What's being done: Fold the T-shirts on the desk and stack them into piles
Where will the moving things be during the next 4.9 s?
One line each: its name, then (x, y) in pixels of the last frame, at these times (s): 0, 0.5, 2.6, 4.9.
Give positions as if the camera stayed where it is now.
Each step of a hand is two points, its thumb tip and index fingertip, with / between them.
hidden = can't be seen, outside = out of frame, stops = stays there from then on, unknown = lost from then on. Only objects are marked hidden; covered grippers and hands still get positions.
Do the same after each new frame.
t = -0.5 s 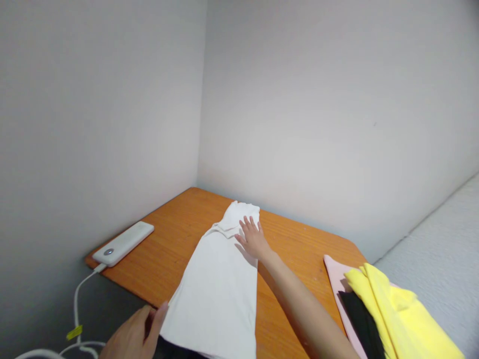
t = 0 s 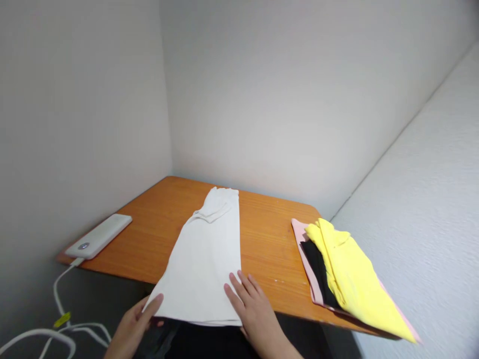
white T-shirt: (206, 264) (208, 294) (178, 297) hidden
left hand: (164, 296)/(167, 303) (166, 242)/(183, 241) unknown
right hand: (235, 324)/(223, 290) (258, 261)/(255, 270) (200, 297)/(204, 280) unknown

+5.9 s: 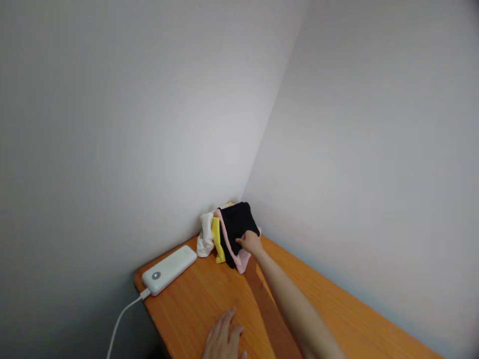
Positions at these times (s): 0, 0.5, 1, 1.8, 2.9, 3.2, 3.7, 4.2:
black T-shirt with white logo: (239, 224) (282, 204) (252, 239) (258, 301) (258, 320) (276, 313) (320, 289) (320, 342)
right hand: (240, 239)/(244, 242) (298, 188)/(301, 195) (329, 191)/(332, 198) (305, 301)/(306, 300) (259, 326)/(259, 335) (306, 331)/(303, 333) unknown

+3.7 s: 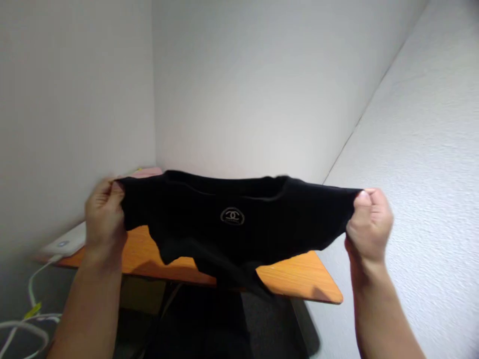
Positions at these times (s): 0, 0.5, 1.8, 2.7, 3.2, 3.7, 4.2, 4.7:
black T-shirt with white logo: (232, 227) (238, 255) (203, 285) (205, 282) (198, 282) (212, 291) (212, 283) (218, 287)
left hand: (124, 181)/(134, 183) (163, 158)/(160, 158) (182, 234)/(178, 222) outside outside outside (198, 331)/(205, 323) unknown
right hand: (364, 193)/(355, 205) (323, 192)/(320, 196) (240, 253)/(250, 241) (267, 208)/(268, 210) (263, 229)/(267, 229) (278, 228)/(279, 229) (210, 192)/(212, 192) (217, 219)/(217, 218)

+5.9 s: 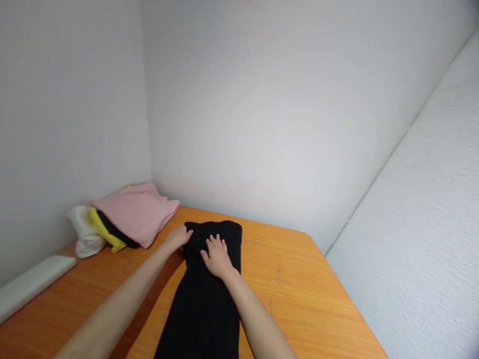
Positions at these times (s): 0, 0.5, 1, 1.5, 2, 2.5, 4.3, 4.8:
black T-shirt with white logo: (206, 294) (214, 286) (207, 300) (213, 303) (217, 307) (227, 343) (317, 306) (317, 306)
pink T-shirt: (137, 212) (137, 212) (137, 212) (137, 212) (137, 212) (137, 212) (137, 212) (101, 199)
left hand: (193, 234)/(187, 235) (223, 254)/(222, 244) (221, 250)/(226, 238) outside/(173, 355) outside (174, 330)/(183, 312) (103, 310)/(117, 282) (123, 227)/(129, 229)
right hand: (201, 252)/(205, 242) (154, 348)/(178, 291) outside outside/(241, 342) outside outside unknown

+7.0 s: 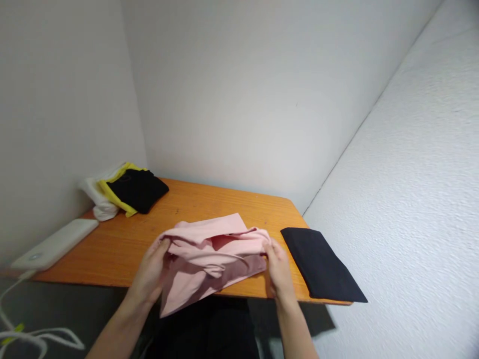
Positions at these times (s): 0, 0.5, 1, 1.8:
pink T-shirt: (212, 257) (251, 194) (274, 210) (241, 277)
left hand: (176, 236)/(176, 236) (126, 127)/(125, 127) (162, 74)/(146, 94) (161, 222)/(163, 216)
right hand: (257, 241)/(257, 235) (454, 150)/(421, 150) outside (278, 249)/(280, 233)

